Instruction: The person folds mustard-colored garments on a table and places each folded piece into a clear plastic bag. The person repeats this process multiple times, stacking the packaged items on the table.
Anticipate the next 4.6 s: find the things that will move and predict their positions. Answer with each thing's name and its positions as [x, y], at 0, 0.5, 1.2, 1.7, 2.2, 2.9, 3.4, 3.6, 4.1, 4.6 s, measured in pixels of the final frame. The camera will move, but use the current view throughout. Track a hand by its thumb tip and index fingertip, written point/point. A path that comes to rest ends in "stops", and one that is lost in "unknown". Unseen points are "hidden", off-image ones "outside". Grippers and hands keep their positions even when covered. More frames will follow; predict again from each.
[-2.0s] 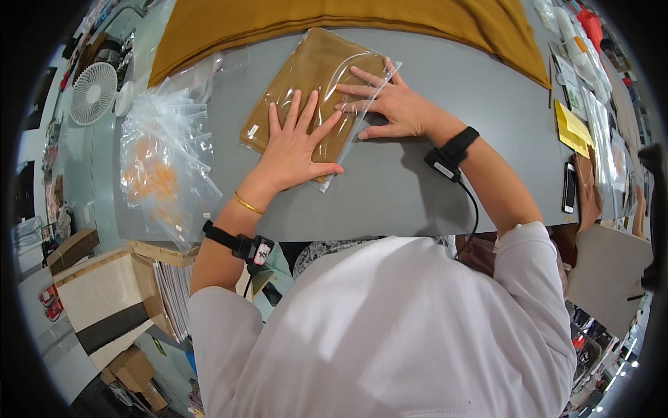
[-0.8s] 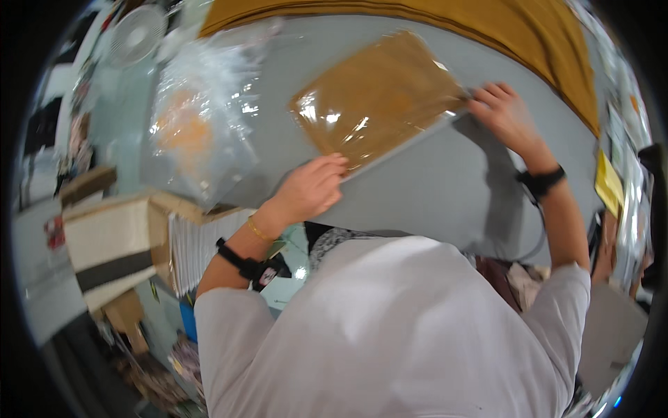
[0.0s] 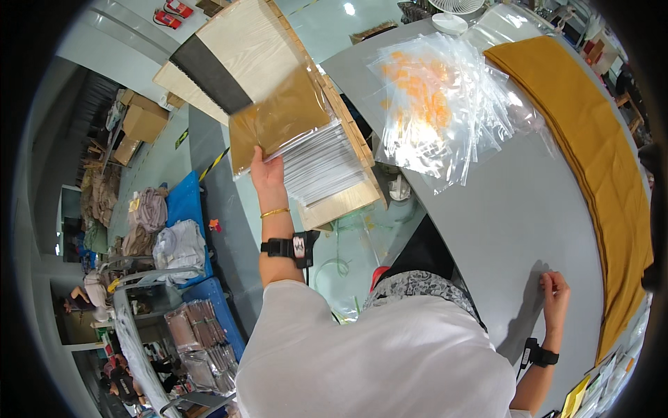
mustard garment: [595, 141] [595, 141] [634, 223] [579, 255] [568, 250] [601, 276] [568, 272] [572, 265] [519, 272] [534, 274]
left hand: [251, 142]/[256, 135] [292, 137]/[306, 155] [593, 169]/[588, 192] [483, 75]/[485, 86] [551, 284]/[563, 283] [573, 323]/[577, 321] [587, 210]/[588, 215] [577, 229]/[581, 233] [528, 259]/[530, 244] [558, 255]/[558, 253]
right hand: [548, 275]/[546, 279] [566, 292]/[567, 293] [631, 294]/[630, 290] [521, 357]/[525, 355] [563, 342]/[565, 348] [554, 370]/[548, 373] [488, 410]/[485, 416] outside [561, 307]/[563, 300] [542, 287]/[542, 282]

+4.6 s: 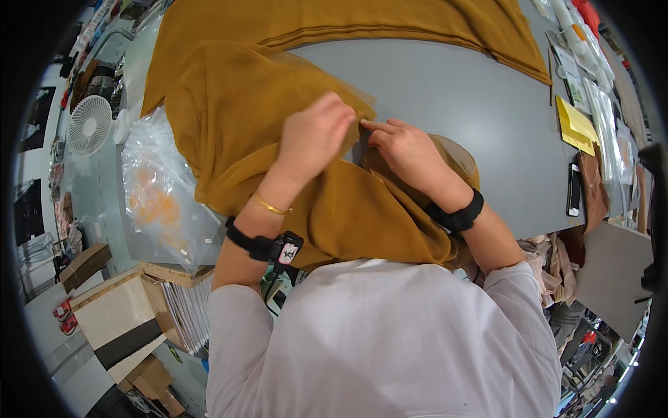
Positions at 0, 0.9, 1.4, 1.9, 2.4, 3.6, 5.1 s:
mustard garment: [324, 193] [259, 69] [268, 61] hidden [302, 131] [305, 135] [349, 153]
right hand: [384, 147]/[378, 144] [545, 24]/[539, 17] unknown

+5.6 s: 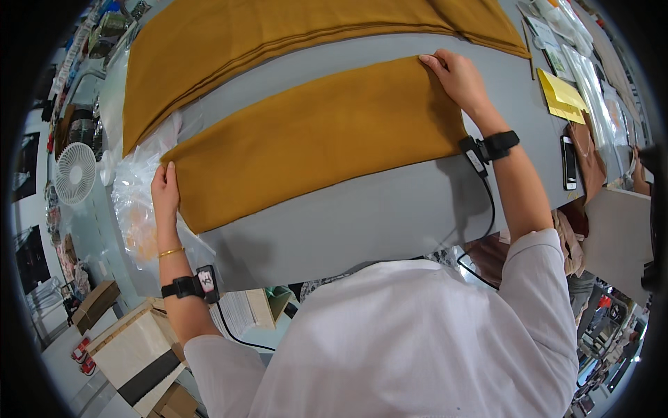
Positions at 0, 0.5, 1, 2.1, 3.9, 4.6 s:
mustard garment: [318, 136] [372, 135] [365, 142] [370, 148] [367, 153] [349, 179]
clear plastic zip bag: hidden hidden hidden [159, 225] [260, 127] [287, 137]
left hand: [168, 163]/[171, 163] [313, 185]/[294, 144] [271, 152]/[286, 146] [162, 199]/[158, 202] [319, 168]/[300, 145] [295, 192]/[303, 157]
right hand: [427, 60]/[438, 64] [503, 106]/[503, 108] [314, 161]/[319, 124] [339, 190]/[323, 146] [336, 174]/[334, 125] [329, 186]/[317, 158]

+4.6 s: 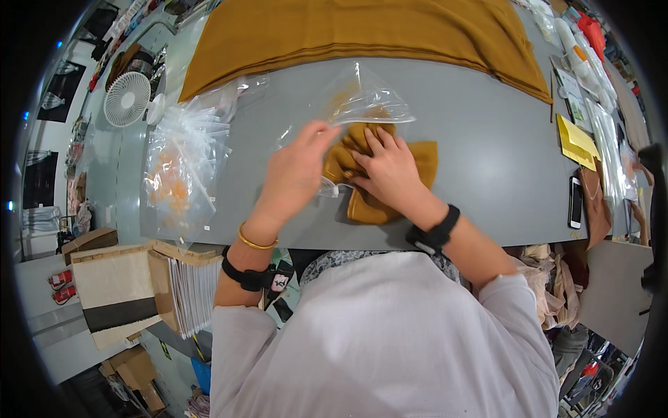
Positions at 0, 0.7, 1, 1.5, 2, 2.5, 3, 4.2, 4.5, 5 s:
mustard garment: [378, 172] [336, 125] [332, 127] [330, 127] [335, 127] [334, 142] [347, 137] [159, 285] [155, 278] [155, 278]
clear plastic zip bag: [339, 115] [343, 127] [343, 129] [340, 129] [341, 129] [339, 146] [354, 138] [158, 287] [156, 278] [156, 278]
mustard garment: [360, 26] [360, 26] [360, 26] [360, 26] [360, 26] [360, 26] [360, 26] [360, 26] [360, 26] [375, 1]
left hand: [333, 162]/[347, 135] [387, 215]/[374, 172] [372, 223]/[367, 193] [305, 201]/[310, 192] [301, 206]/[303, 200] [354, 158]/[349, 115] [308, 159]/[297, 137] [168, 312]/[170, 309] [150, 307]/[145, 318] [312, 60]/[324, 73]
right hand: [359, 175]/[355, 147] [347, 159]/[326, 145] [349, 192]/[326, 164] [360, 204]/[346, 179] [369, 176]/[364, 172] [351, 142]/[332, 98] [373, 125]/[358, 90] [323, 209]/[298, 187] [363, 139]/[360, 128] [435, 40]/[435, 40]

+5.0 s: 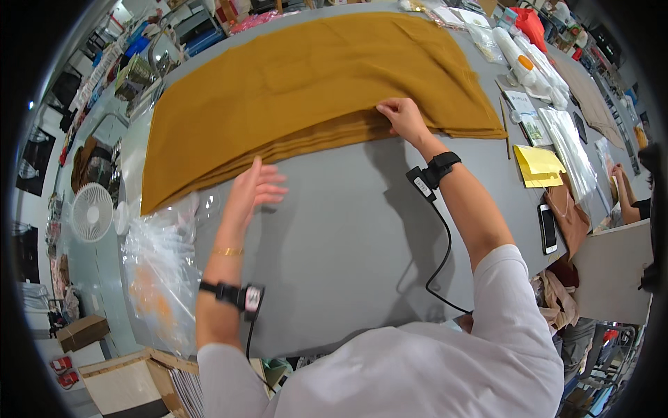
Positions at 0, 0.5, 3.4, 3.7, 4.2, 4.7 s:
mustard garment: [308, 78] [339, 93] [216, 83] [377, 334] [336, 266] [333, 254]
left hand: [256, 166]/[271, 174] [203, 176]/[224, 175] unknown
right hand: [377, 108]/[376, 106] [469, 147]/[465, 140] unknown

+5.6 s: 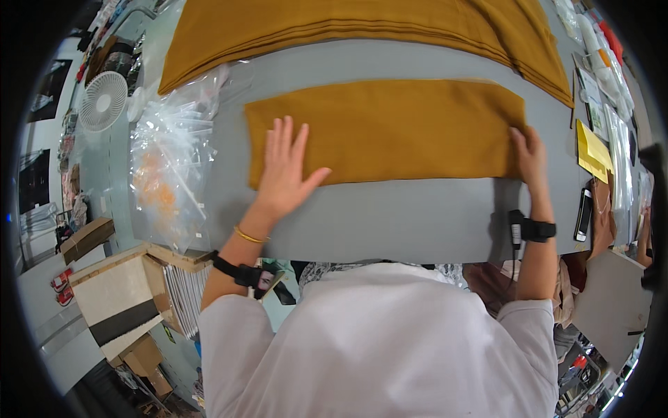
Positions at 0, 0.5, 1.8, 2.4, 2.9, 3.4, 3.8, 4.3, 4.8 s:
mustard garment: [386, 131] [368, 140] [394, 138] [394, 138] [394, 138] [397, 143] [399, 160] [397, 174] [347, 145]
clear plastic zip bag: hidden hidden [174, 184] [273, 202] [354, 217] [295, 81] [290, 125] [341, 138] [337, 143]
left hand: [316, 166]/[303, 124] [298, 133]/[308, 130] [180, 159]/[174, 161] [260, 198]/[260, 191] [297, 216]/[305, 204] [330, 144]/[316, 115] [333, 168]/[329, 147] [342, 170]/[355, 138] [384, 259]/[394, 227]
right hand: [512, 130]/[514, 131] [334, 146]/[344, 119] [357, 179]/[335, 145] [314, 193]/[293, 190] [424, 208]/[410, 204] [392, 133]/[410, 100] [385, 166]/[379, 150] [378, 179]/[377, 156] [384, 176]/[360, 161]

